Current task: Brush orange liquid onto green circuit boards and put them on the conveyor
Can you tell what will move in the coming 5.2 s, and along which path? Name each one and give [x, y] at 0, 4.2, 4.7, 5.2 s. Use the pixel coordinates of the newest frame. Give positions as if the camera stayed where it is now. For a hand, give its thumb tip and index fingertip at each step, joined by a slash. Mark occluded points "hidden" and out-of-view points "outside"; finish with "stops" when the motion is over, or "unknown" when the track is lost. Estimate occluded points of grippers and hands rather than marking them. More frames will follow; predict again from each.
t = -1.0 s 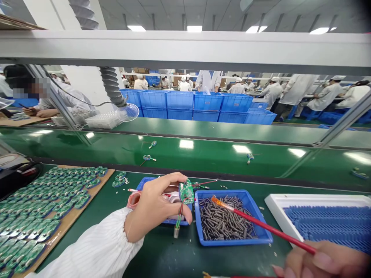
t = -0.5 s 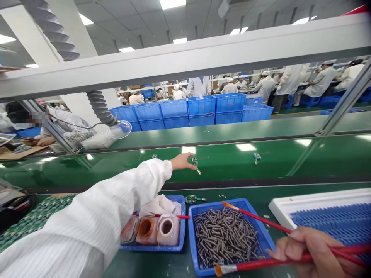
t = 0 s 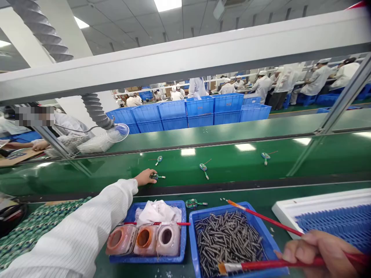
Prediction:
pair of red paintbrushes: [284, 243] hidden [338, 236] outside
green circuit board with wires: [154, 176] hidden [200, 172] [200, 172]
green circuit board with wires: [159, 159] [216, 151] [166, 163] outside
left hand: [159, 177]/[159, 173] [222, 144]/[221, 142] [163, 162]/[168, 155] outside/[147, 237]

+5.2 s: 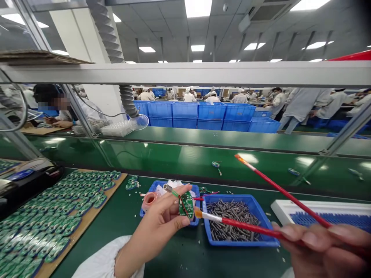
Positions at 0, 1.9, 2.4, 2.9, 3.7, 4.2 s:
pair of red paintbrushes: [284, 212] hidden [271, 225] [330, 226] [341, 219] [344, 205]
green circuit board with wires: [187, 205] [174, 191] [190, 179] [225, 156] [239, 160] [239, 160]
green circuit board with wires: [203, 190] [203, 190] [203, 190] [203, 190] [206, 189] [187, 144]
left hand: [192, 216]/[192, 187] [192, 213]/[187, 179] [194, 196]/[192, 173] [214, 163]/[213, 160] [212, 190]/[210, 188] [188, 141]/[190, 140]

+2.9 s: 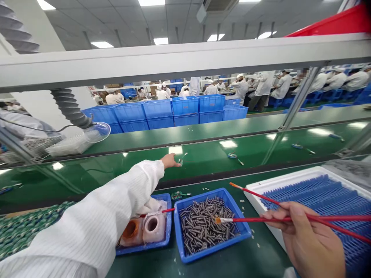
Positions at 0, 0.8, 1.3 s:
pair of red paintbrushes: [287, 213] [293, 208] [292, 199]
green circuit board with wires: [180, 161] [196, 163] [196, 163]
green circuit board with wires: [177, 196] [181, 195] [136, 156]
left hand: [185, 164]/[185, 161] [187, 194]/[185, 192] [139, 151]/[141, 149]
right hand: [292, 206]/[282, 206] [299, 202]/[287, 200] [307, 197]/[289, 192]

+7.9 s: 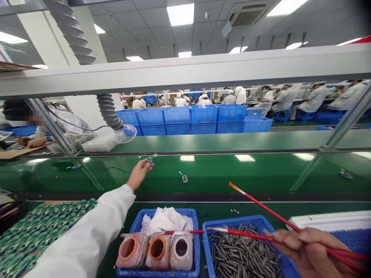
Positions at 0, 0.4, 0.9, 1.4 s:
pair of red paintbrushes: [284, 229] [299, 275] hidden hidden
green circuit board with wires: [150, 161] [103, 197] outside outside
left hand: [150, 159]/[150, 157] [102, 204]/[100, 193] outside outside
right hand: [309, 245]/[302, 237] outside outside/[277, 266] outside

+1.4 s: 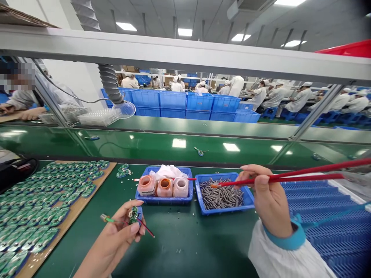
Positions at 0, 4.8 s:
pair of red paintbrushes: [287, 177] [240, 184]
right hand: [260, 174]/[241, 167] [210, 184]/[204, 182]

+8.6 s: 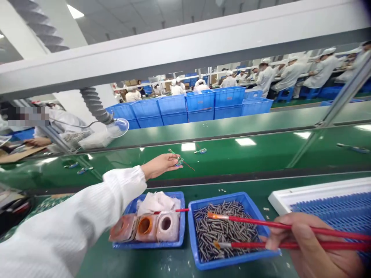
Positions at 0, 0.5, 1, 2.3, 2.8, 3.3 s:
pair of red paintbrushes: [287, 236] [318, 228] [353, 220] [223, 263] [225, 261] [228, 259]
green circuit board with wires: [179, 161] [229, 164] stops
green circuit board with wires: [202, 151] [213, 147] [204, 127] outside [131, 274] [130, 244]
left hand: [180, 161]/[182, 160] [214, 149]/[213, 146] [208, 133]/[206, 128] outside [135, 275]/outside [138, 245]/[136, 250]

